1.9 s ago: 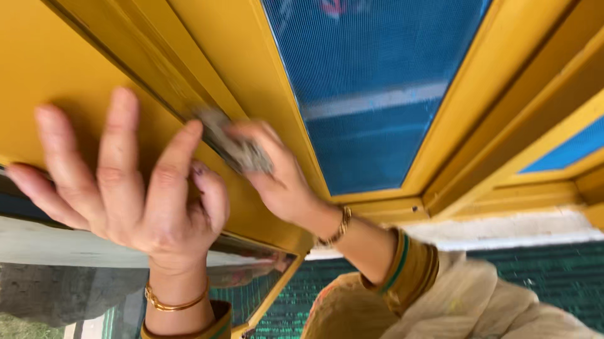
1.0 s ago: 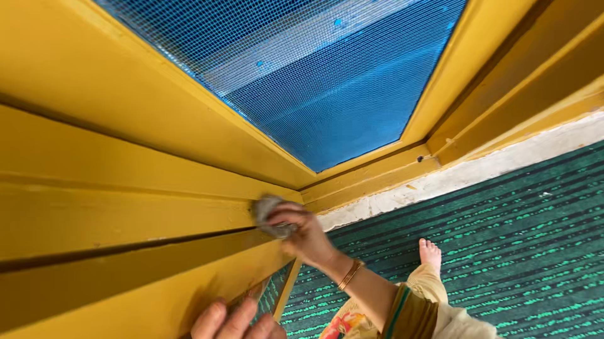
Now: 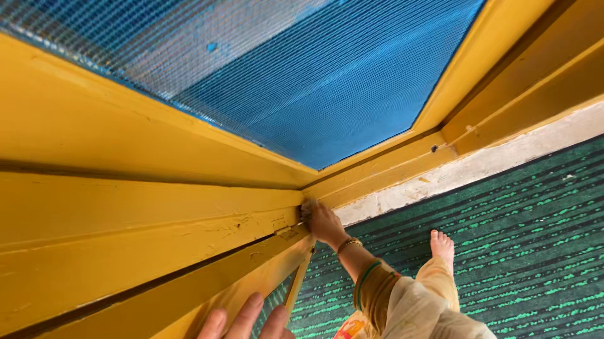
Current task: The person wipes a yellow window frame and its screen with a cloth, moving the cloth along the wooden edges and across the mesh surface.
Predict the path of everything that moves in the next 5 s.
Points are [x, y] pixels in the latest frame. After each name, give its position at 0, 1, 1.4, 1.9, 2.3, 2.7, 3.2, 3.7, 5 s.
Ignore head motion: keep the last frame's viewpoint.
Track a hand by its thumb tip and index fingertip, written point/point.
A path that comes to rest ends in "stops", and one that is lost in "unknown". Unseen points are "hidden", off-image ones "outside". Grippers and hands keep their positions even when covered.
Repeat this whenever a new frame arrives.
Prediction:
grey-beige cleaning cloth: [306, 210] [392, 161] [296, 196] [125, 247] [264, 297] [520, 18] [438, 86] [455, 77] [392, 150]
right hand: [312, 218]/[311, 211] [396, 160]/[400, 157] [308, 192]/[310, 185] [168, 265]/[138, 231] [300, 283]/[283, 234] outside outside outside unknown

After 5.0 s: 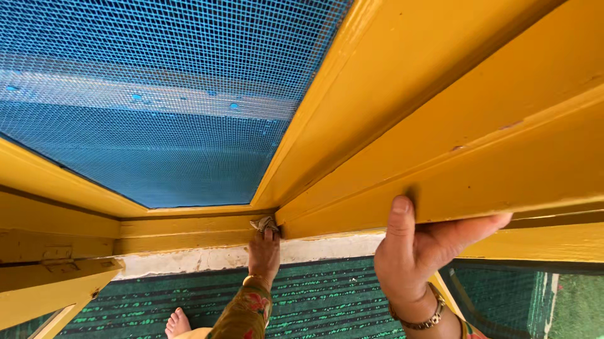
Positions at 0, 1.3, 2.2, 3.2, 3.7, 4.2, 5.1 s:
grey-beige cleaning cloth: [265, 224] [537, 263] hidden hidden hidden hidden hidden
left hand: [276, 242]/[274, 234] [523, 272]/[520, 238] unknown
right hand: [409, 200]/[506, 197] [458, 306]/[507, 253] unknown

